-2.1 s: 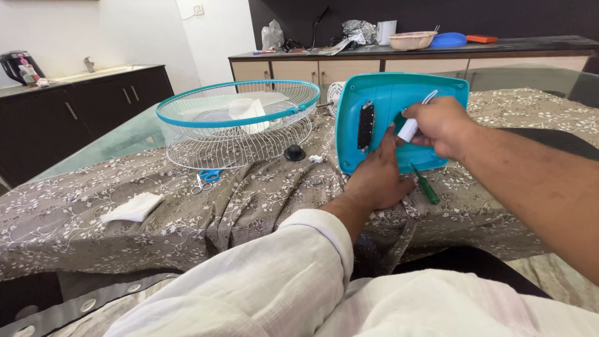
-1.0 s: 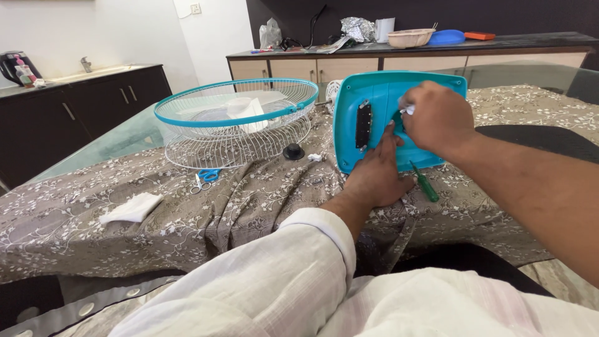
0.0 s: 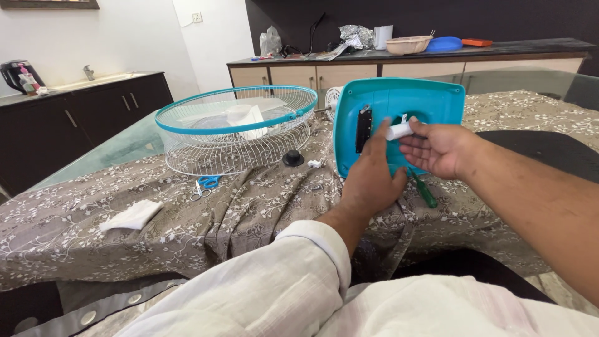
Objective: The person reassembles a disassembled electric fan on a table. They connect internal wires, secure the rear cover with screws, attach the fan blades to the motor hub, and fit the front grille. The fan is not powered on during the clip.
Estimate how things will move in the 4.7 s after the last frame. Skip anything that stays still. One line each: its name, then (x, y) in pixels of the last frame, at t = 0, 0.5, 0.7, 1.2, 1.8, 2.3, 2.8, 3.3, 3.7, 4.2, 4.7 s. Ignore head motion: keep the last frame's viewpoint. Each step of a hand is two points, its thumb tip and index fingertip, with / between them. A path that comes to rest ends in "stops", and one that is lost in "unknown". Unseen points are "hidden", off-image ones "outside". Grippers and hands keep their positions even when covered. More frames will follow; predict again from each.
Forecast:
green-handled screwdriver: (422, 189) (422, 189) (429, 192) (451, 130) (418, 130) (421, 126) (421, 127) (420, 128) (419, 130) (422, 130) (432, 124)
left hand: (404, 171)/(383, 119) (404, 174)/(394, 123) (405, 175)/(396, 124) (401, 179)/(396, 141) (404, 172)/(394, 132) (416, 179)/(381, 126) (420, 179)/(398, 117) (418, 181)/(400, 125) stops
right hand: (411, 120)/(404, 132) (414, 159)/(442, 172) (417, 188)/(432, 189) (432, 142)/(440, 141) (403, 135)/(407, 118) (413, 132)/(410, 123) (412, 133)/(409, 128) (424, 135)/(417, 125) (422, 135)/(414, 126) (422, 127)/(416, 128) (427, 131)/(422, 124)

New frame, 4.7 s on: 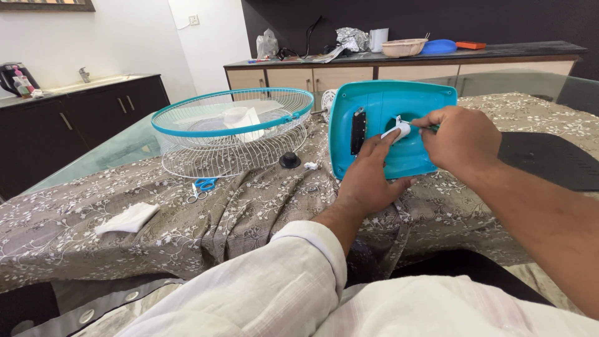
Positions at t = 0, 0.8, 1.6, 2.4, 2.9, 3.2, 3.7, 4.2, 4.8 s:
white cylindrical capacitor: (399, 131) (397, 133) (392, 133) (390, 134) (391, 133) (390, 134) (390, 134) (391, 135) (393, 143)
green-handled screwdriver: (427, 127) (441, 168) (447, 183) stops
left hand: (411, 182)/(398, 128) (408, 181)/(397, 128) (403, 178)/(394, 129) (400, 178)/(398, 132) (399, 178)/(398, 135) (398, 177)/(395, 135) (394, 177)/(396, 132) (397, 177)/(399, 130) (397, 166)/(399, 139)
right hand: (422, 134)/(417, 126) (431, 167)/(435, 161) (402, 124)/(410, 129) (399, 126)/(409, 125) (398, 123)/(408, 126) (398, 123)/(406, 125) (401, 122)/(405, 122) (396, 122)/(410, 125) (429, 131)/(428, 137)

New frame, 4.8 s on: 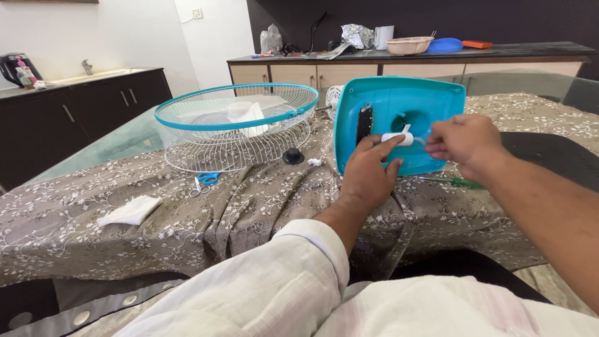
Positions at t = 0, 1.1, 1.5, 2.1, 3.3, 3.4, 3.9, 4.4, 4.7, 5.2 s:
white cylindrical capacitor: (398, 139) (390, 151) (393, 154) (395, 155) (411, 129) stops
left hand: (401, 163)/(404, 135) (404, 160)/(371, 126) (409, 164)/(390, 147) (409, 164)/(390, 146) (405, 130)/(393, 118) (406, 127)/(393, 116) (402, 127)/(390, 118) (402, 126)/(395, 111) (404, 125)/(394, 121) (403, 126)/(393, 122)
right hand: (434, 129)/(433, 134) (428, 137)/(424, 136) (420, 146)/(411, 145) (408, 150)/(404, 145) (409, 122)/(409, 122) (411, 119)/(411, 119) (407, 121)/(409, 118) (406, 120)/(410, 112) (408, 120)/(410, 117) (426, 132)/(432, 129)

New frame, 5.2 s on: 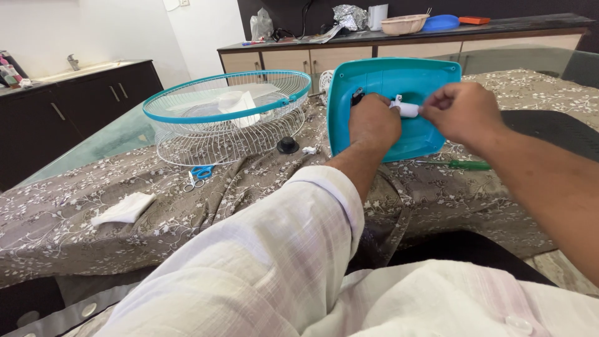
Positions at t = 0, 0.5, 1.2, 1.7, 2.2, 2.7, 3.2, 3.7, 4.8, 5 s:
green-handled screwdriver: (452, 164) (458, 153) (435, 104) (434, 104) (428, 107) (420, 116) stops
left hand: (399, 108)/(389, 104) (397, 109)/(388, 105) (397, 109)/(387, 105) (397, 109)/(387, 106) (396, 110)/(386, 106) (397, 108)/(387, 104) (391, 107)/(394, 88) (393, 108)/(392, 91) stops
right hand: (423, 114)/(429, 110) (449, 154)/(448, 156) (430, 115)/(434, 101) (429, 114)/(432, 101) (420, 108)/(427, 108) (417, 110)/(410, 118) (418, 108)/(414, 113) (416, 105)/(413, 112) (404, 105)/(405, 109) (410, 104)/(405, 107)

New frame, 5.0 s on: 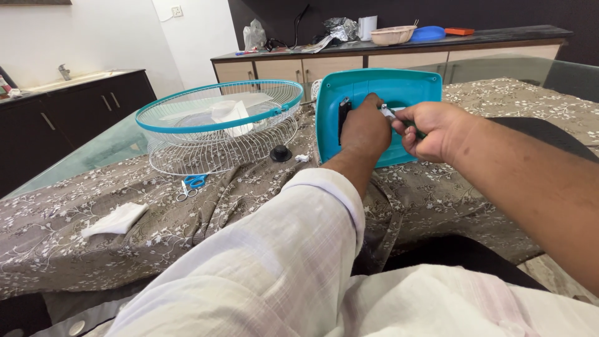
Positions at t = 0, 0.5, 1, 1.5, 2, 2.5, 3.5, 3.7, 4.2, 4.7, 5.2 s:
green-handled screwdriver: (411, 125) (408, 128) (401, 120) (401, 122) (408, 123) (415, 136) (283, 136) (259, 164) (261, 179) (254, 188) (254, 188)
black base cover plate: (538, 136) (538, 136) (538, 136) (538, 136) (538, 136) (538, 136) (538, 136) (538, 136) (538, 136) (516, 146) (526, 140)
left hand: (389, 120)/(380, 104) (384, 120)/(380, 103) (380, 122)/(381, 103) (383, 124)/(380, 104) (381, 123)/(379, 104) (382, 125)/(380, 97) (275, 149)/(276, 157) (255, 171)/(250, 176) (260, 186)/(251, 185) (276, 162)/(272, 159) (369, 166)/(366, 168)
right hand: (400, 113)/(395, 117) (407, 117)/(399, 122) (397, 121)/(402, 125) (402, 117)/(394, 122) (404, 114)/(395, 120) (413, 124)/(405, 137) (399, 187)/(406, 177) (411, 169)/(420, 171) (475, 166)/(499, 151) (523, 149)/(537, 169) (534, 146)/(529, 166)

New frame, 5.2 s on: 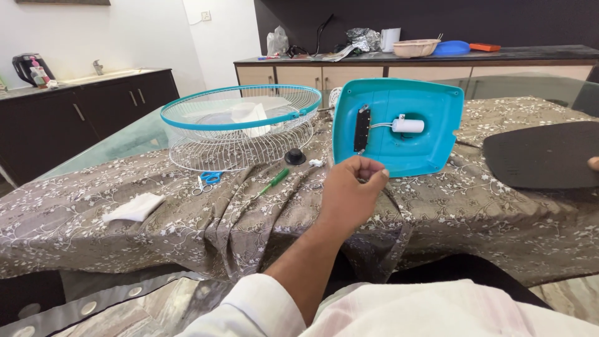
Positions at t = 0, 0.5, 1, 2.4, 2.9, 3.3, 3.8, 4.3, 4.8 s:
black base cover plate: (548, 156) (554, 111) (423, 151) (409, 123) (422, 138) (410, 137) stops
fan body with teal base: (397, 127) (397, 127) (397, 127) (351, 106) (359, 116) (348, 111) (346, 108) (356, 90) (347, 103)
left hand: (385, 172)/(382, 174) (393, 173)/(387, 168) (367, 160)/(359, 152) (363, 139)/(342, 126) (380, 161)/(351, 144) (380, 155)/(324, 120) (377, 143)/(340, 132) (367, 87)/(362, 92) (361, 127)/(350, 119)
right hand: (554, 167)/(547, 188) (595, 125)/(556, 132) (508, 123)/(503, 109) (460, 148)/(454, 143) (473, 151)/(473, 150) (463, 127)/(454, 134) (459, 130)/(450, 140) stops

